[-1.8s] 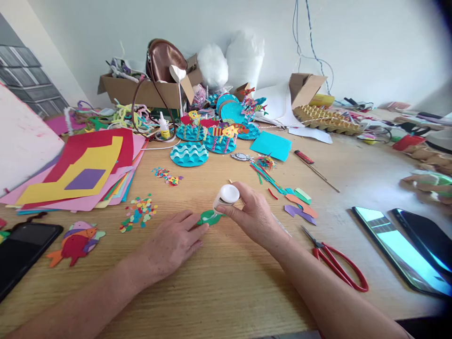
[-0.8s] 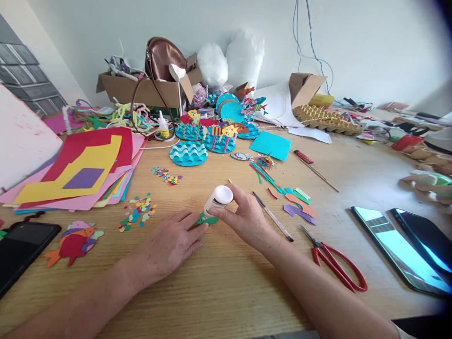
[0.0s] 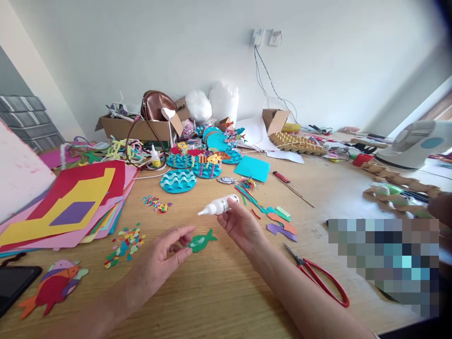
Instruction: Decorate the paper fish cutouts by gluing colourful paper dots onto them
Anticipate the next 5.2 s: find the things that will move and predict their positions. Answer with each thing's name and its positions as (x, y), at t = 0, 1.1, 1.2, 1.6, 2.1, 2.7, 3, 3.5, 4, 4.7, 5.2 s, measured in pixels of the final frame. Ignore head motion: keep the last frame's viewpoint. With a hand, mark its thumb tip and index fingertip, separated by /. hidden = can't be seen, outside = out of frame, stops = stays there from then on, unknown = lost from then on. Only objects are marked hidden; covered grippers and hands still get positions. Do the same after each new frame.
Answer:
white glue bottle: (220, 206) (244, 161) (243, 160) (236, 164) stops
thin wooden stick with blue tip: (237, 234) (237, 234) (237, 234) (237, 234) (237, 234) (229, 236) (220, 286) (221, 286) (234, 265) (230, 261) (228, 257)
left hand: (190, 248)/(197, 231) (177, 254)/(194, 255) (175, 255)/(191, 255) (174, 257)/(188, 257) (170, 249)/(186, 253) (189, 249)/(199, 241) (207, 252)/(209, 257) (208, 261)/(209, 268) (191, 271)/(197, 274) (185, 275)/(190, 255) (185, 275)/(191, 254)
right hand: (228, 199)/(229, 200) (237, 172)/(241, 170) (237, 170)/(241, 169) (233, 171)/(237, 170) (239, 204)/(242, 209) (238, 249)/(236, 256) (230, 286)/(216, 281) outside/(228, 311) (245, 275)/(230, 267) (247, 266)/(227, 262) (241, 261)/(224, 258)

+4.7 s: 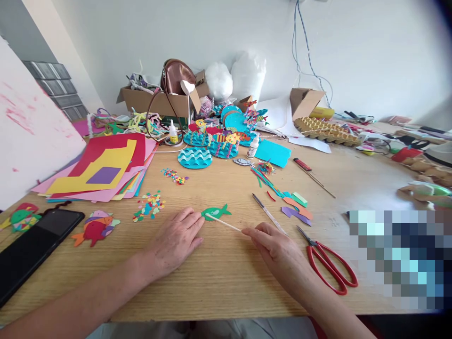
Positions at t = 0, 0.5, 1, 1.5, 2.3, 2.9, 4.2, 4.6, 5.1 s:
right hand: (259, 238)/(240, 232) (253, 233)/(236, 229) (252, 233)/(236, 230) (260, 237)/(243, 230) (258, 244)/(239, 237) (257, 245)/(237, 236) (253, 235)/(234, 229) (261, 237)/(243, 228) (258, 248)/(239, 239)

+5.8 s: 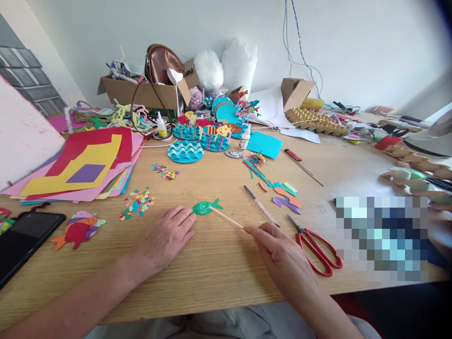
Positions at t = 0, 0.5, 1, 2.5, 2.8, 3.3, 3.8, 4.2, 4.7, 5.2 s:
thin wooden stick with blue tip: (244, 229) (246, 230) (240, 226) (240, 225) (234, 222) (230, 224) (234, 228) (232, 231) (229, 225) (234, 223)
right hand: (261, 239)/(241, 230) (263, 241)/(242, 230) (256, 237)/(237, 226) (252, 234)/(235, 226) (246, 232)/(229, 224) (244, 232)/(227, 227) (249, 236)/(231, 230) (249, 242)/(229, 234) (244, 233)/(226, 225) (248, 233)/(230, 224)

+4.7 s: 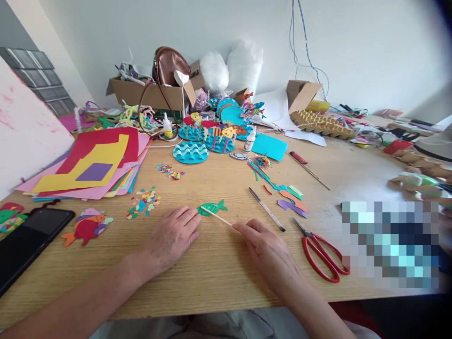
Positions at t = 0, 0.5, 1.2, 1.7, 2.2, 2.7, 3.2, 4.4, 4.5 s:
thin wooden stick with blue tip: (234, 227) (239, 225) (246, 227) (248, 230) (248, 233) (238, 232) (248, 233) (236, 222) (235, 224)
right hand: (249, 235)/(231, 227) (253, 235)/(235, 226) (260, 238)/(242, 229) (264, 242)/(244, 233) (264, 245)/(244, 234) (254, 242)/(235, 233) (263, 245)/(244, 237) (248, 232)/(231, 223) (247, 232)/(230, 224)

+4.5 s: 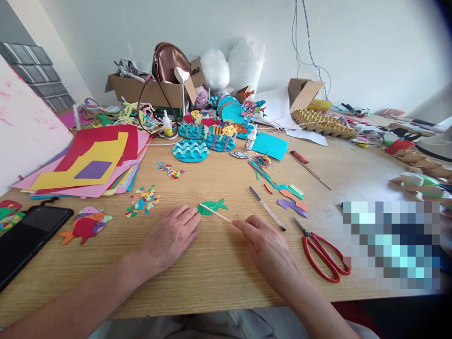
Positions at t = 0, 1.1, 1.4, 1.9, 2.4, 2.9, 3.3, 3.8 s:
thin wooden stick with blue tip: (234, 223) (244, 227) (244, 233) (244, 232) (240, 227) (240, 222) (274, 209) (274, 199)
right hand: (247, 231)/(230, 224) (258, 238)/(239, 227) (260, 245)/(241, 234) (258, 242)/(240, 233) (254, 238)/(236, 227) (251, 231)/(236, 222) (282, 214)/(274, 213) (280, 203)/(274, 205)

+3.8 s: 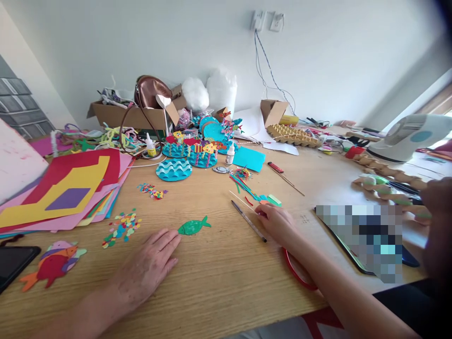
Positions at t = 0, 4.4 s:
thin wooden stick with blue tip: (255, 211) (261, 227)

